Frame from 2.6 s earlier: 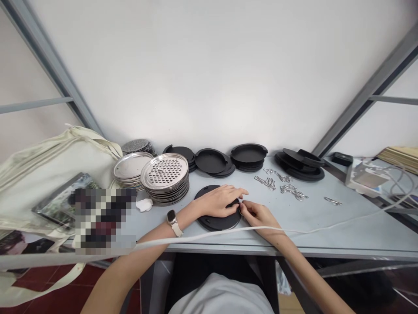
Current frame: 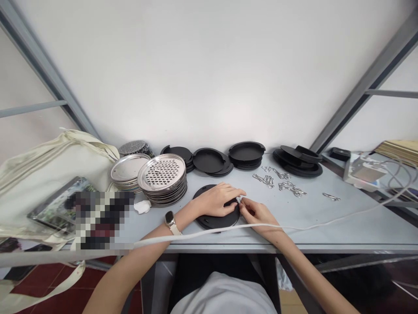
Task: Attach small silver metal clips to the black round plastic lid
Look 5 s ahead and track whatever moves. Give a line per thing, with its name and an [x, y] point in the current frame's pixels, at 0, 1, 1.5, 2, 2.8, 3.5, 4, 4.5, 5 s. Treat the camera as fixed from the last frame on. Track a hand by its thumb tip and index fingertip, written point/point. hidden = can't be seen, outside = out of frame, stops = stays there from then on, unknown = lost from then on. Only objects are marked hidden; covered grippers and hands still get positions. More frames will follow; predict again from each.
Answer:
left hand: [237, 204]/[247, 197] [236, 202]/[246, 195] [236, 203]/[247, 194] [233, 200]/[245, 191] [236, 203]/[246, 192] [236, 204]/[245, 198] [239, 202]/[248, 199] [242, 203]/[242, 200] [240, 193]/[238, 192]
right hand: [240, 205]/[247, 214] [240, 200]/[245, 210] [239, 203]/[247, 214] [244, 196]/[248, 207] [239, 203]/[248, 213] [238, 204]/[244, 211] [241, 204]/[246, 208] [239, 207]/[244, 211] [243, 201]/[242, 205]

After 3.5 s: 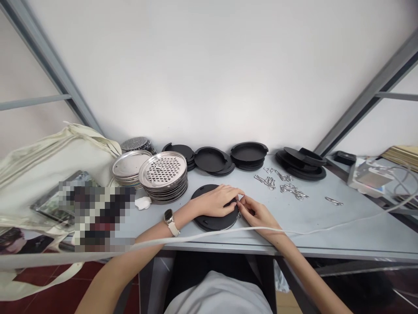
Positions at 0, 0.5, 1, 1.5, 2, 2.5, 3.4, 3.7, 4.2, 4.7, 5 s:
left hand: [236, 205]/[245, 199] [239, 202]/[248, 199] [243, 203]/[243, 201] [240, 194]/[238, 192] [233, 206]/[241, 189] [231, 205]/[242, 194] [233, 205]/[236, 200] stops

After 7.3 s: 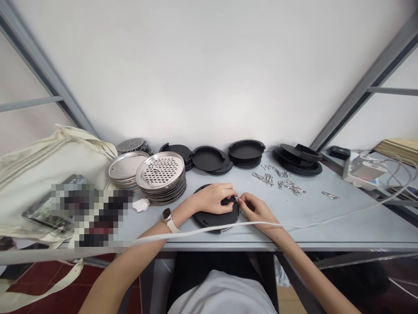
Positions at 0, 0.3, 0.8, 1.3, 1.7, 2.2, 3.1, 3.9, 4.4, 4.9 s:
left hand: [232, 204]/[236, 201] [232, 204]/[236, 201] [232, 205]/[235, 202] [233, 204]/[238, 199] [230, 202]/[236, 194] [231, 203]/[237, 196] [231, 204]/[244, 195] stops

